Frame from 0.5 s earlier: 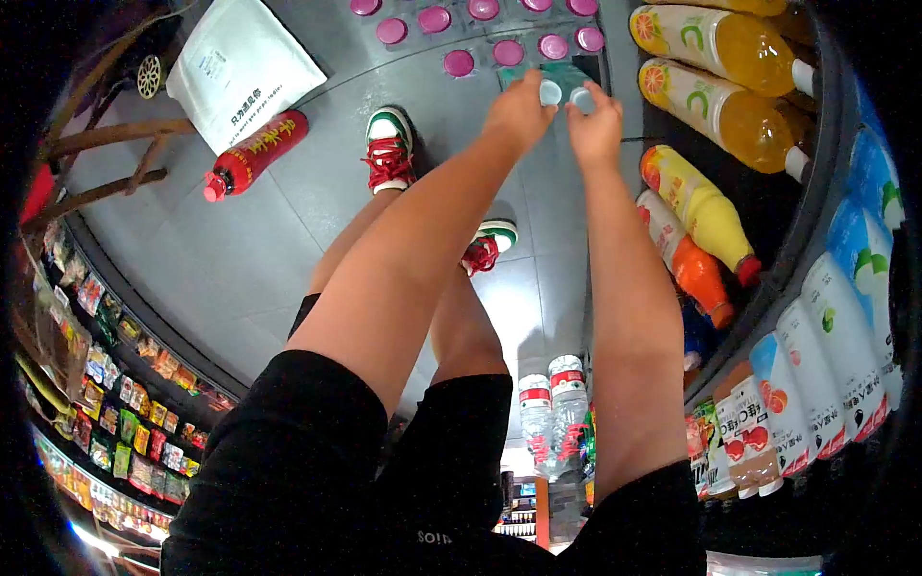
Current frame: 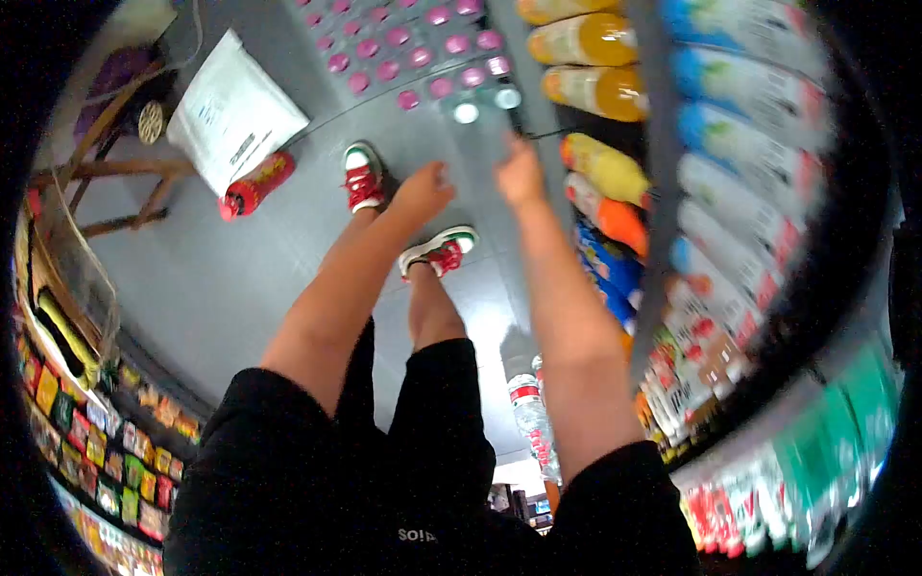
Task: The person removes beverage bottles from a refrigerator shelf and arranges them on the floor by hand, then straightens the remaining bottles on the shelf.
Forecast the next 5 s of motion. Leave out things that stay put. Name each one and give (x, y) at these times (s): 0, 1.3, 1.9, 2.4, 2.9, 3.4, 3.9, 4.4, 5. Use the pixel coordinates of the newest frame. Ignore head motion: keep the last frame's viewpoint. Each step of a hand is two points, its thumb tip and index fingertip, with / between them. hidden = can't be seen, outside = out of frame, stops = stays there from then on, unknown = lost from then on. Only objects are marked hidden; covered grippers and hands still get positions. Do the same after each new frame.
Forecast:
teal drink bottle with white cap: hidden (841, 485) hidden hidden (350, 245) (386, 133) (391, 125) stops
teal drink bottle with white cap: hidden (801, 541) outside outside (438, 221) (422, 125) stops

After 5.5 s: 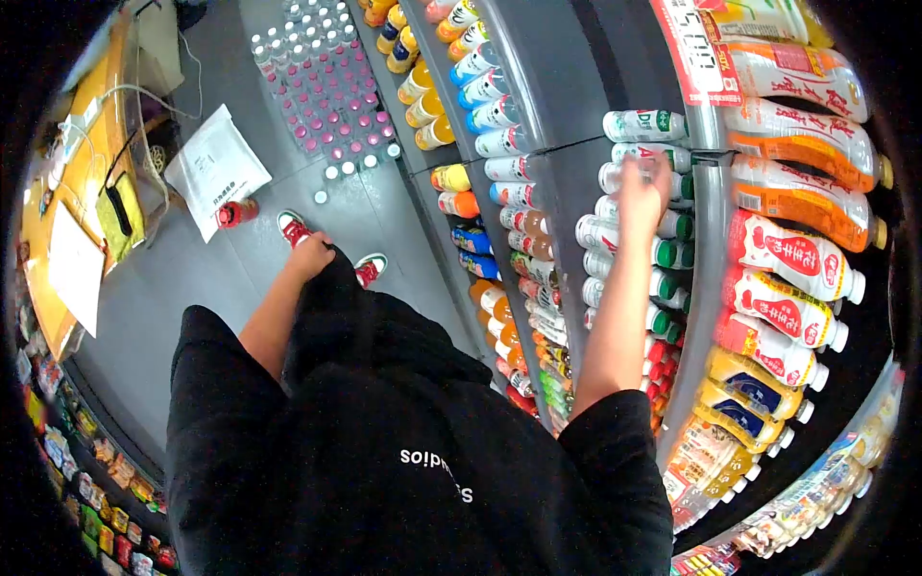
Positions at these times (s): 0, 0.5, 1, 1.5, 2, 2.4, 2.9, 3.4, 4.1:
white AD milk bottle with green cap: (643, 127) (643, 127) (643, 127) (643, 127) (643, 127) (642, 124) (633, 110) (615, 149) (631, 166)
left hand: (330, 254)/(325, 243) (306, 275)/(300, 262) (314, 254)/(309, 242) (333, 259)/(329, 248) (316, 269)/(313, 259) (310, 253)/(308, 245) (312, 245)/(310, 240) (303, 232)/(305, 226) (301, 236)/(302, 228)
right hand: (622, 156)/(640, 152) (652, 110)/(675, 117) (641, 199)/(666, 189) (613, 143)/(638, 132) (665, 104)/(693, 106) (667, 109)/(698, 114) (645, 91)/(671, 95) (639, 132)/(655, 138) (600, 153)/(601, 154)

